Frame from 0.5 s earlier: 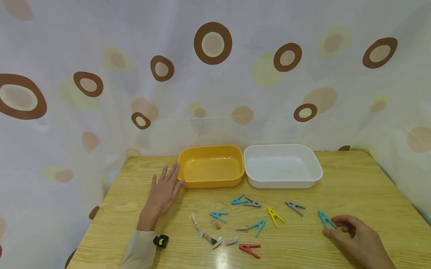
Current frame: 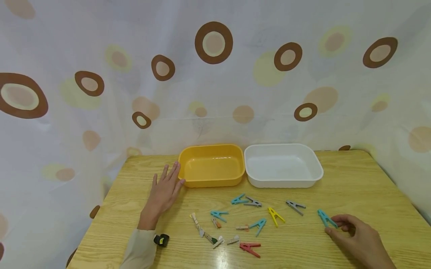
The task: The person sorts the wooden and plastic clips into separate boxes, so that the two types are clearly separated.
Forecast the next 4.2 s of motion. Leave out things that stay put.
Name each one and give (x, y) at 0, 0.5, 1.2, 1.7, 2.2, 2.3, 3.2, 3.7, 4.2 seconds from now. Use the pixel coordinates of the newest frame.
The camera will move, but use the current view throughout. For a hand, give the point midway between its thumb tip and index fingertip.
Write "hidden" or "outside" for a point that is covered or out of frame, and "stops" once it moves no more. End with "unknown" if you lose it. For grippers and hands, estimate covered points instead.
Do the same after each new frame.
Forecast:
blue plastic clip: (326, 218) (322, 216) (310, 206) (296, 200) (277, 194) (275, 193) (250, 182) (237, 177) (224, 171)
right hand: (328, 219) (325, 216) (313, 206) (300, 200) (283, 195) (279, 194) (256, 184) (245, 178) (232, 173)

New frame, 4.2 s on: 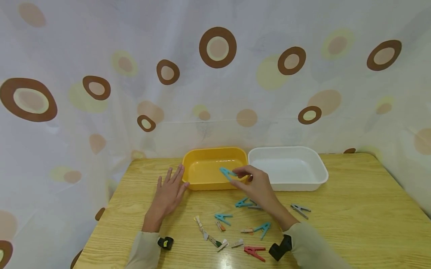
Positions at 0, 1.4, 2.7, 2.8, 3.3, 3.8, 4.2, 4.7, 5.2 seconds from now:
blue plastic clip: (228, 173) (199, 168) (200, 178) stops
right hand: (236, 175) (208, 169) (207, 171) (207, 170) (211, 169) (221, 171) (230, 176) (244, 185) (263, 191)

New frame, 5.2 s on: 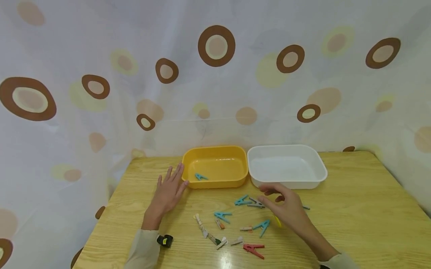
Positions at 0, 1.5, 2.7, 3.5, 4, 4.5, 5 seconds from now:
gray plastic clip: (299, 208) (299, 208) (298, 207) (295, 204) (288, 203) (277, 204) (263, 196)
right hand: (262, 190) (298, 199) (301, 207) (299, 203) (292, 203) (282, 202) (268, 194)

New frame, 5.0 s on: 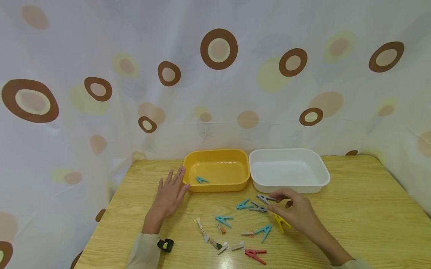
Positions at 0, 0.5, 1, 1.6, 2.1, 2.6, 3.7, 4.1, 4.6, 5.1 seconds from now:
gray plastic clip: (265, 200) (253, 192) (242, 188) (230, 179) (218, 173) (210, 168) (206, 175) stops
right hand: (271, 198) (259, 193) (250, 189) (237, 180) (226, 173) (218, 168) (213, 168) (214, 166) (224, 171) (239, 180)

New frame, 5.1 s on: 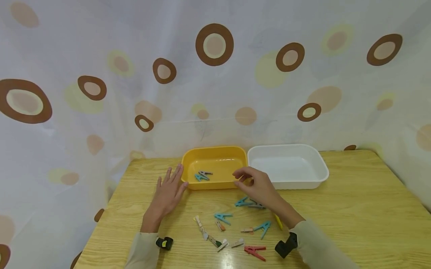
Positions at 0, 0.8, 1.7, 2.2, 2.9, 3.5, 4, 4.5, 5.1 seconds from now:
yellow plastic clip: (279, 221) (279, 221) (279, 221) (280, 217) (277, 213) (262, 200) (250, 191) (237, 180) (226, 172)
right hand: (238, 178) (269, 196) (282, 218) (284, 219) (282, 213) (269, 202) (258, 193) (245, 182) (233, 174)

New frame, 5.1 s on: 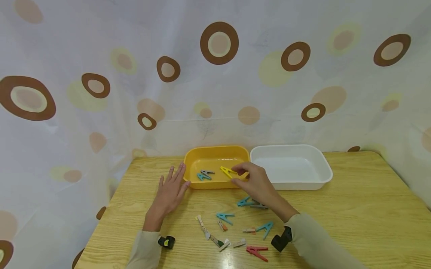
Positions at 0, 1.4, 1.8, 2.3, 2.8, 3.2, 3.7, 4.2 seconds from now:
yellow plastic clip: (228, 172) (213, 160) (210, 159) (209, 161) (210, 166) stops
right hand: (235, 174) (220, 160) (218, 159) (217, 161) (217, 162) (220, 161) (225, 163) (240, 174)

